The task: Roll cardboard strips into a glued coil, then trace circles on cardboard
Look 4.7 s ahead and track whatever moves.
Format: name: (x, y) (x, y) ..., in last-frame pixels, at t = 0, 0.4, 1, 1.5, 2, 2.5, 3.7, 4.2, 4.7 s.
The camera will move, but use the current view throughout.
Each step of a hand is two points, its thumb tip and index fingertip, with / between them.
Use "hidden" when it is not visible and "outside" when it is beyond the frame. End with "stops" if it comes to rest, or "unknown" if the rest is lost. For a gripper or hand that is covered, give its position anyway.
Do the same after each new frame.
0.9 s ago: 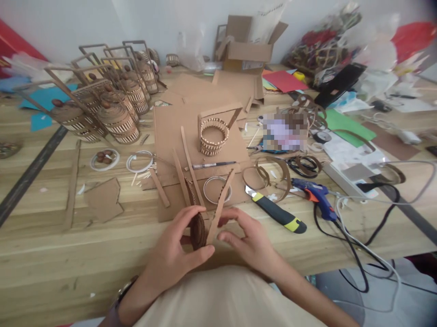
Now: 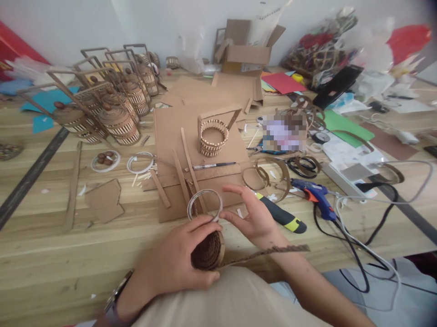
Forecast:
rolled cardboard coil: (208, 249) (204, 243) (207, 248) (214, 261) (211, 232) (212, 232) (219, 243) (217, 243) (215, 242)
small white tape piece: hidden hidden hidden hidden (229, 229) (223, 223) (229, 248) (229, 246) (227, 244)
left hand: (212, 278)/(223, 233) (208, 265)/(215, 224) (211, 269)/(220, 227) (221, 284)/(227, 234) (218, 252)/(221, 216) (218, 251)/(222, 214) (215, 257)/(229, 222) (221, 260)/(232, 229) (217, 257)/(227, 233)
right hand: (220, 210)/(220, 191) (237, 205)/(232, 198) (223, 207)/(218, 212) (238, 194)/(238, 198) (236, 228)/(232, 229) (224, 229)/(224, 224) (223, 232)/(221, 212) (221, 273)/(226, 242) (228, 244)/(229, 251)

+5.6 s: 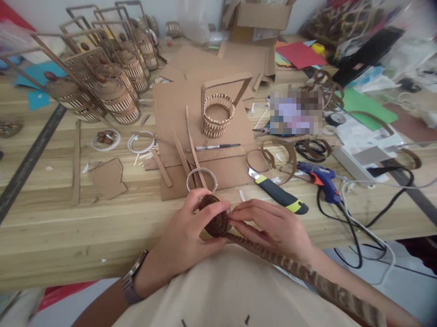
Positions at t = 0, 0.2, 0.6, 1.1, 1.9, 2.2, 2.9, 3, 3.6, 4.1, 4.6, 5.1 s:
rolled cardboard coil: (215, 217) (215, 217) (218, 219) (216, 218) (218, 221) (218, 221) (221, 224) (220, 223) (218, 221) (218, 217) (228, 229) (225, 226)
small white tape piece: (229, 214) hidden hidden hidden (230, 211) (230, 211) (238, 210) (246, 191) (291, 170) hidden hidden hidden
left hand: (217, 230)/(230, 206) (217, 232)/(230, 208) (216, 231)/(231, 206) (217, 232)/(230, 206) (217, 235)/(223, 196) (217, 235)/(219, 197) (220, 238)/(224, 200) (218, 237)/(224, 200) (219, 235)/(222, 199) (219, 232)/(221, 196) (223, 240)/(236, 209) (220, 235)/(228, 203)
right hand: (233, 219)/(225, 224) (234, 220)/(228, 225) (238, 216)/(230, 221) (236, 221)/(230, 220) (240, 216)/(237, 229) (239, 221)/(233, 226) (249, 202)/(246, 210) (257, 190)/(256, 196) (295, 168)/(290, 169) (277, 246)/(269, 226) (250, 215)/(253, 214) (226, 201)/(232, 203)

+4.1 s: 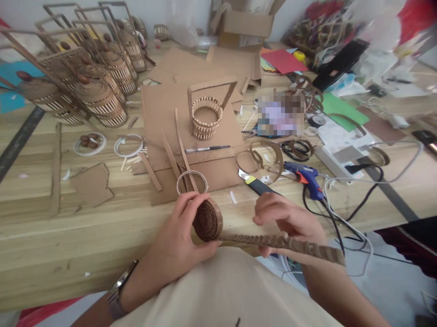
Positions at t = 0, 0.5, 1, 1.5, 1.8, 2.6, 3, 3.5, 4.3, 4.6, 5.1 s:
rolled cardboard coil: (208, 220) (218, 233) (215, 229) (211, 219) (213, 222) (213, 229) (210, 225) stops
straight cardboard strip: (171, 161) (171, 161) (171, 161) (171, 161) (171, 161) (171, 161) (169, 150) (158, 147) (130, 146) (145, 156) (185, 182)
long curved cardboard strip: (182, 149) (182, 149) (182, 149) (182, 149) (182, 149) (182, 149) (182, 149) (182, 149) (173, 172) (176, 160) (176, 160)
left hand: (210, 235)/(211, 198) (213, 243)/(225, 211) (211, 238)/(218, 205) (201, 223)/(211, 199) (203, 225)/(214, 202) (211, 195)/(216, 188) (178, 165)/(175, 162) (162, 163)/(164, 161) (135, 162)/(134, 164) (143, 160)/(158, 171) (177, 192)/(181, 188)
right hand: (263, 246)/(256, 226) (237, 217)/(241, 215) (215, 203)/(221, 205) (218, 220)/(232, 235) (219, 214)/(233, 231) (220, 214)/(229, 224) (204, 181)/(204, 179) (202, 176)/(196, 176) (195, 172)/(187, 171) (191, 168)/(189, 163) (202, 168)/(206, 167)

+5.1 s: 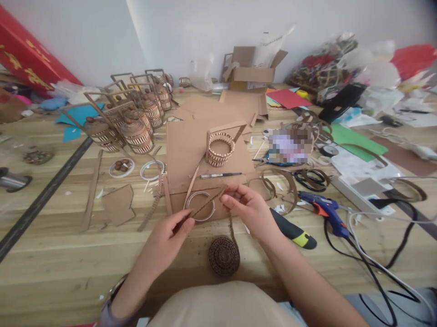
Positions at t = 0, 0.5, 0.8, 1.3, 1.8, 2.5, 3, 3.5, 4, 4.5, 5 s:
straight cardboard strip: (201, 207) (209, 218) (205, 217) (203, 217) (206, 221) (209, 221) (210, 220) (209, 216) (221, 222) (235, 228) (231, 230)
black scissors: (310, 178) (310, 178) (310, 178) (310, 178) (310, 178) (310, 178) (306, 176) (290, 198) (252, 250) (265, 256) (269, 258)
left hand: (193, 217)/(195, 212) (207, 222)/(206, 235) (205, 221)/(205, 229) (204, 220)/(200, 236) (207, 225)/(203, 239) (208, 224)/(206, 237) (209, 223)/(206, 239) (212, 219)/(210, 233) (224, 225)/(221, 242) (240, 231)/(238, 245) (242, 232)/(234, 245)
right hand: (218, 195)/(221, 194) (210, 216)/(218, 226) (266, 212)/(266, 216) (259, 203)/(259, 210) (343, 184)/(335, 187) (319, 152)/(317, 144) (302, 180)/(302, 175) unknown

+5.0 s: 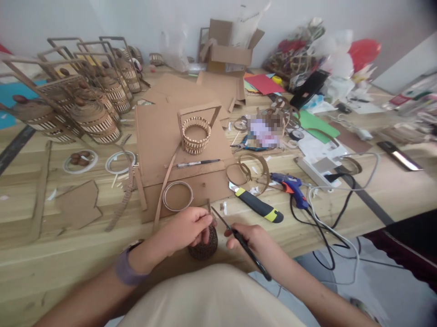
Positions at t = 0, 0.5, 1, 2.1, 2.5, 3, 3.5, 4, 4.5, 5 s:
straight cardboard strip: (208, 216) (169, 225) (173, 202) (164, 194) (161, 195) (162, 197) (170, 212) (174, 200) (182, 204) (179, 203)
black scissors: (240, 239) (281, 162) (271, 167) stops
left hand: (219, 217)/(211, 230) (185, 189)/(190, 193) (161, 169)/(164, 170) (182, 206)/(181, 205) (180, 205)/(178, 205) (180, 204)/(179, 208) (191, 228)/(181, 247) (180, 236)/(180, 258) (181, 241)/(178, 262) (178, 235)/(177, 255)
right hand: (223, 235)/(229, 241) (285, 165)/(276, 157) (186, 234)/(187, 233) (189, 221)/(189, 228) (197, 227)/(187, 231) (196, 227)/(188, 231) (192, 226)/(187, 231) (190, 231)/(184, 240) (196, 227)/(193, 235) (183, 246)/(181, 225)

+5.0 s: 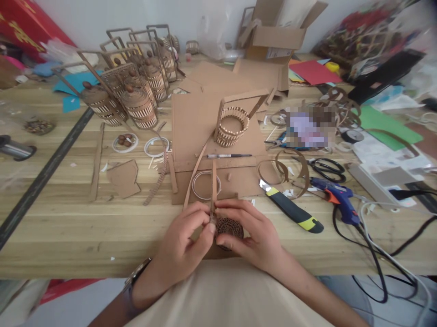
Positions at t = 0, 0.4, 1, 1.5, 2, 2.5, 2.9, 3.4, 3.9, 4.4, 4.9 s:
straight cardboard strip: (214, 192) (219, 186) (216, 173) (221, 216) (198, 187) (198, 188) (197, 189) (191, 180) (194, 174) (194, 179) (196, 183)
left hand: (211, 222)/(209, 240) (216, 224)/(207, 245) (231, 232)/(229, 240) (215, 213)/(211, 222) (215, 206)/(201, 201) (216, 205)/(202, 200) (218, 205)/(203, 200) (215, 205)/(199, 199) (219, 211)/(202, 201) (215, 210)/(201, 201) (214, 207)/(204, 201)
right hand: (216, 233)/(215, 213) (231, 221)/(220, 219) (231, 207)/(230, 200) (248, 185)/(239, 187) (216, 226)/(213, 224) (220, 222)/(214, 224) (222, 219)/(219, 228) (219, 222)/(214, 226) (220, 224)/(218, 234) (219, 222)/(214, 236) (219, 221)/(216, 235)

